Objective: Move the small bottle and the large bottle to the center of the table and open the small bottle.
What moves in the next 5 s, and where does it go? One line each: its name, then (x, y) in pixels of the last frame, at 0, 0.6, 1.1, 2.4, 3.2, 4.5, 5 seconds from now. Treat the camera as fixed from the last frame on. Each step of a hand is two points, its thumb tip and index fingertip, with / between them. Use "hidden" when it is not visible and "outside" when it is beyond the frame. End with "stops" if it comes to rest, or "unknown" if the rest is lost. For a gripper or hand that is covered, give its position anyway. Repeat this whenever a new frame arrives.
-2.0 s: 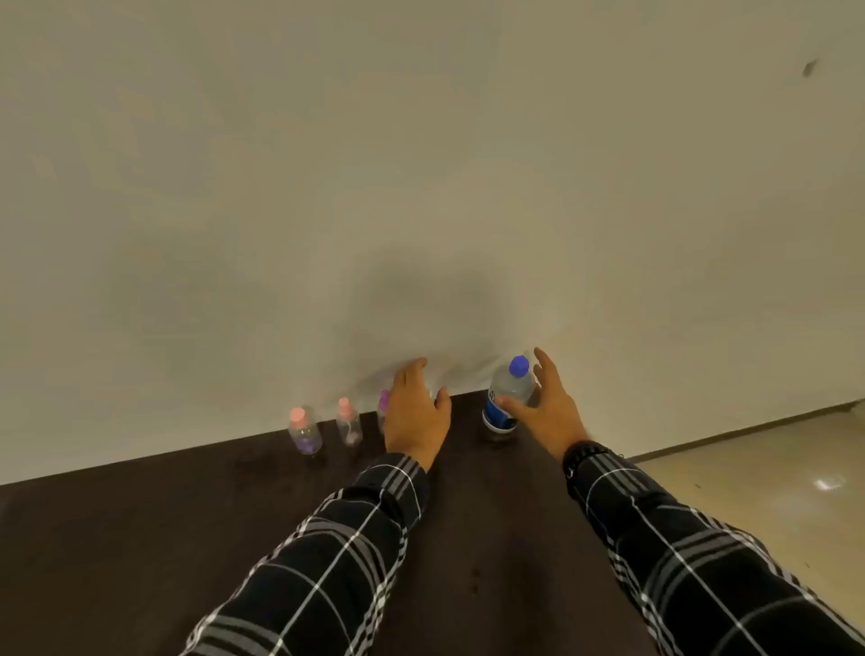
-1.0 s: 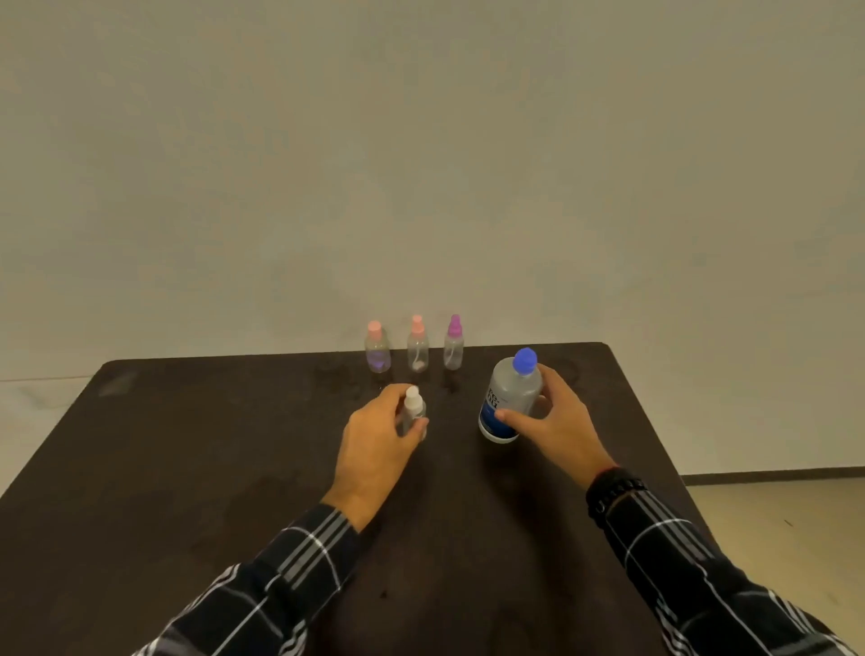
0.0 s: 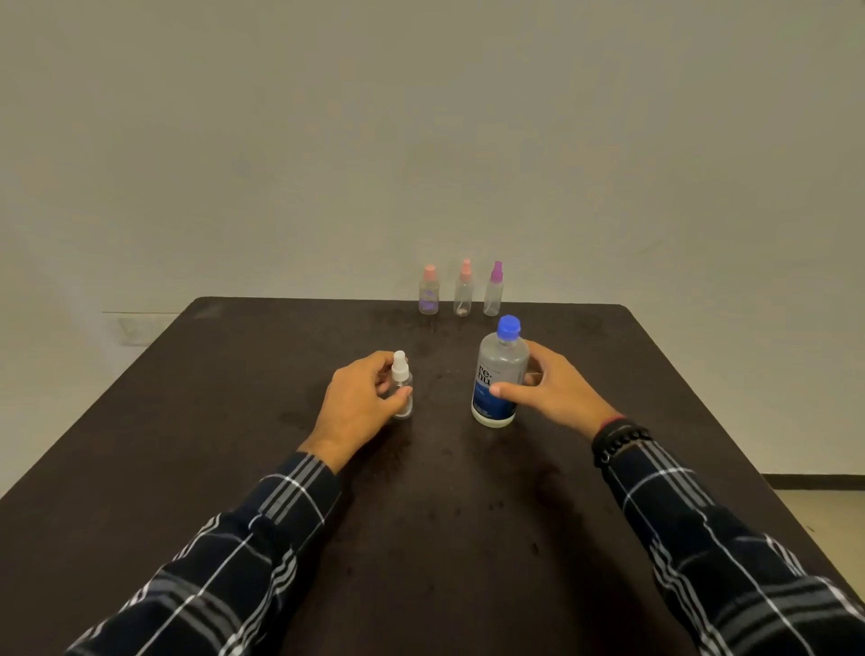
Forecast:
small clear spray bottle: (401, 394) (387, 412) (387, 417) (383, 424) (382, 433) (378, 416) (379, 411)
white spray cap with tube: (400, 364) (383, 381) (379, 379) (375, 384) (377, 392) (422, 428) (372, 531)
left hand: (409, 390)/(404, 362) (401, 402)/(397, 377) (397, 405)/(396, 382) (393, 408)/(394, 387) (396, 410)/(393, 388) (394, 401)/(386, 384) (388, 367)/(349, 322)
right hand: (490, 386)/(498, 343) (465, 389)/(470, 394) (389, 383)/(395, 374) (383, 387)/(400, 375) (384, 396)/(395, 367) (438, 405)/(430, 376) (527, 356)/(551, 330)

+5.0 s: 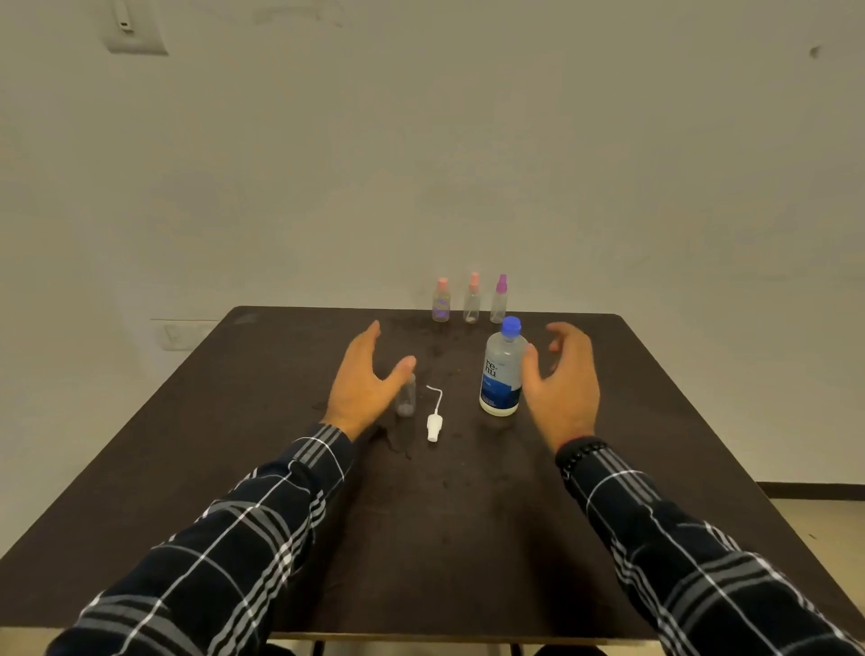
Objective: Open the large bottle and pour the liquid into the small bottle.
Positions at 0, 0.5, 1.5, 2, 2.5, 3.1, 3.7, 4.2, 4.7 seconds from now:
small clear spray bottle: (407, 395) (407, 395) (407, 395) (404, 387) (446, 365) (442, 375) stops
large clear bottle with blue label: (503, 372) (506, 370) (504, 373) (498, 369) (488, 359) stops
blue bottle cap: (511, 326) (511, 324) (475, 412) stops
left hand: (409, 360)/(375, 323) (509, 331)/(514, 307) (479, 378)/(469, 372) (420, 398)/(394, 364) (449, 373)/(447, 344) (448, 382)/(446, 351) (446, 387)/(437, 357) stops
right hand: (526, 349)/(546, 328) (494, 377)/(514, 348) (495, 380)/(519, 348) (481, 374)/(505, 343) (474, 381)/(485, 336) (471, 388)/(477, 334) (476, 387)/(477, 333) (480, 383)/(479, 331) (485, 381)/(477, 330)

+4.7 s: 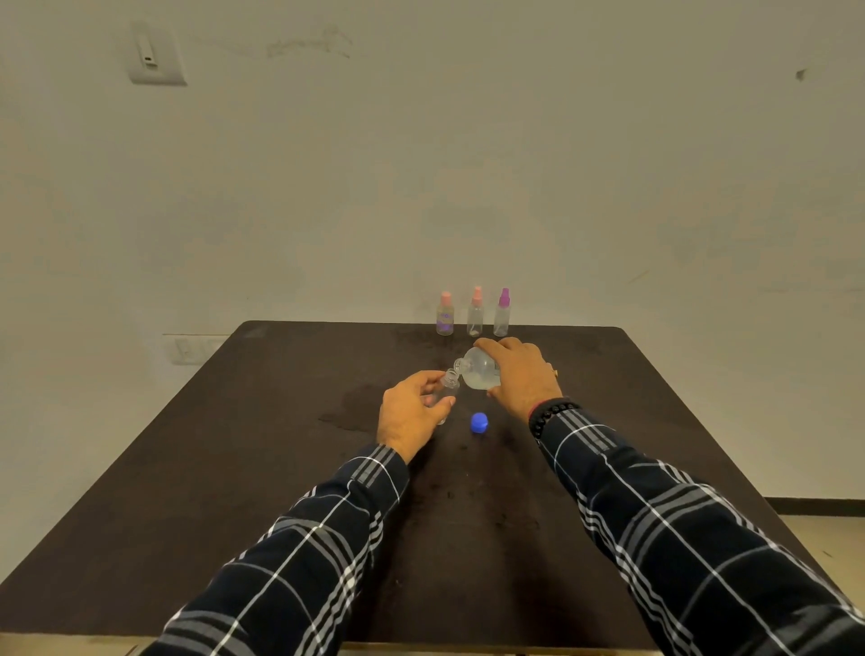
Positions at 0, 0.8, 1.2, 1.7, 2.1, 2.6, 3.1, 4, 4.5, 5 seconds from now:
right hand: (488, 392)/(480, 342) (490, 386)/(480, 339) (489, 386)/(479, 339) (491, 389)/(480, 341) (495, 387)/(481, 341) (496, 385)/(483, 342) (499, 386)/(484, 342) (501, 383)/(484, 340) stops

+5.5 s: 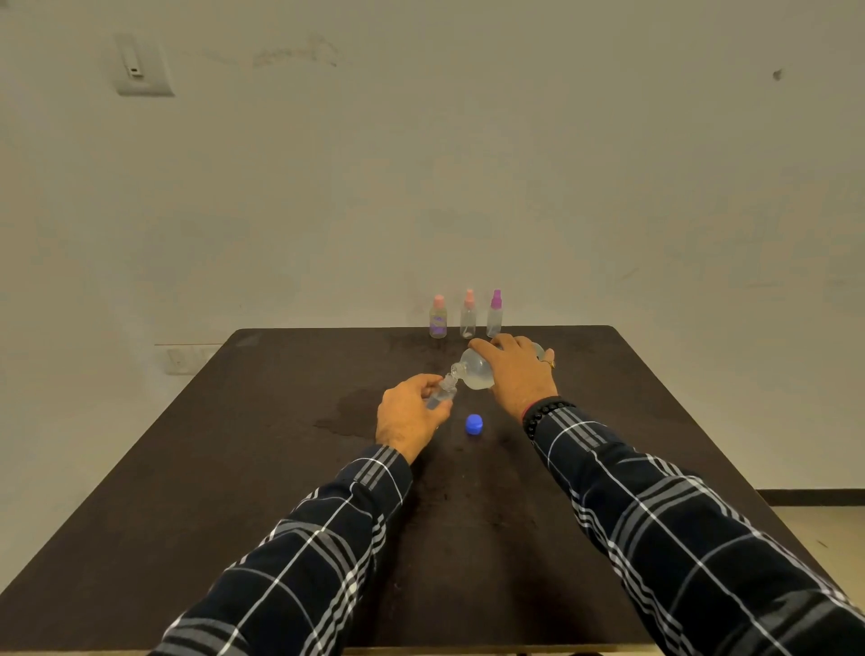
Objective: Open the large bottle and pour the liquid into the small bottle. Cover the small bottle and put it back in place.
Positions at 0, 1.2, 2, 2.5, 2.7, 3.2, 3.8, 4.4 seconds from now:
small clear spray bottle: (442, 394) (442, 395) (443, 391) (430, 388) (426, 388) (414, 394) (391, 407) (390, 408)
white spray cap with tube: hidden hidden hidden (410, 449) (410, 449) (410, 449) (410, 449) (443, 357)
large clear bottle with blue label: (489, 367) (490, 367) (485, 368) (503, 370) (514, 370) (522, 375) stops
left hand: (452, 400)/(438, 379) (450, 404)/(438, 379) (451, 397)/(439, 374) (437, 397)/(424, 372) (434, 396)/(423, 373) (422, 401)/(411, 379) (400, 416)/(387, 395) (399, 415)/(386, 394)
right hand: (493, 380)/(474, 341) (492, 383)/(475, 342) (481, 392)/(475, 342) (484, 382)/(502, 344) (496, 380)/(514, 347) (503, 378)/(529, 348) (423, 451)/(410, 424) (443, 363)/(440, 351)

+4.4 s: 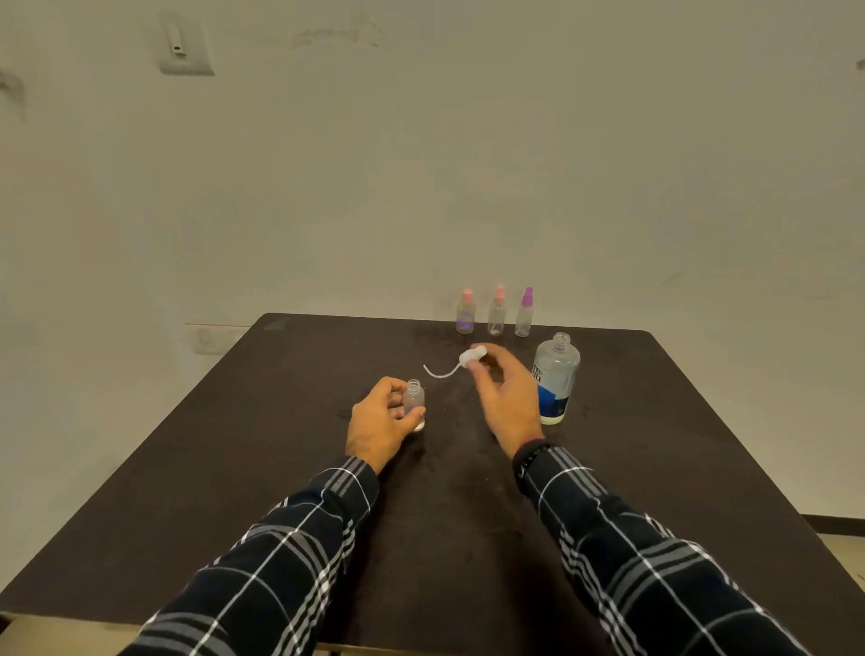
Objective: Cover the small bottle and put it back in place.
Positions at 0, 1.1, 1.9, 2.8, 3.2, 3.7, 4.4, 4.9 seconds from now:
white spray cap with tube: (472, 356) (431, 333) (415, 374) stops
right hand: (472, 362)/(469, 349) (437, 339)/(433, 323) (420, 377)/(416, 365) (408, 385)/(424, 383) (407, 383)/(413, 377) (398, 387)/(426, 368) (402, 389)/(423, 387) (406, 387)/(413, 381)

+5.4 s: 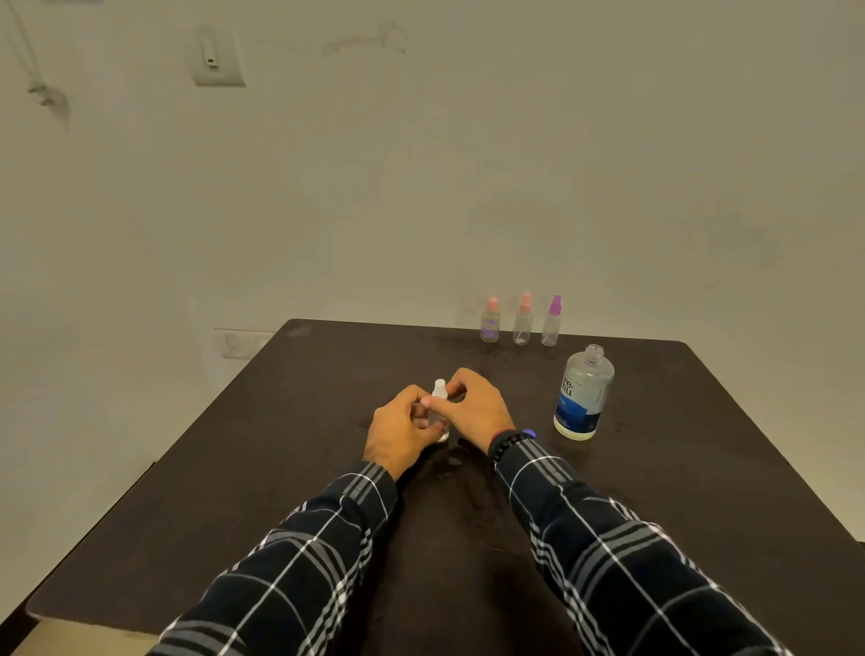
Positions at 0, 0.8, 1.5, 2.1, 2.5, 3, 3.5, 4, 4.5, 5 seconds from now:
small clear spray bottle: (439, 421) (439, 417) (514, 372) (569, 330) (587, 331) stops
white spray cap with tube: (439, 390) (440, 391) (516, 347) (572, 310) (592, 310) stops
small bottle with purple cap: (551, 322) (551, 322) (551, 322) (551, 322) (551, 322) (551, 322) (559, 315) (567, 308) (517, 355) (458, 395)
left hand: (443, 424)/(434, 410) (448, 423)/(436, 406) (521, 381)/(507, 360) (574, 336)/(562, 319) (590, 333)/(583, 320) (594, 337)/(585, 323) (584, 306)/(576, 298) (565, 312)/(565, 297) (526, 343)/(519, 331) (467, 380)/(463, 355)
right hand: (424, 401)/(445, 397) (451, 406)/(467, 383) (565, 402)/(613, 375) (560, 405)/(591, 374) (561, 405)/(595, 372) (558, 405)/(595, 376) (556, 405)/(596, 377) (558, 406)/(598, 377) (555, 407)/(593, 381) (545, 412)/(627, 391)

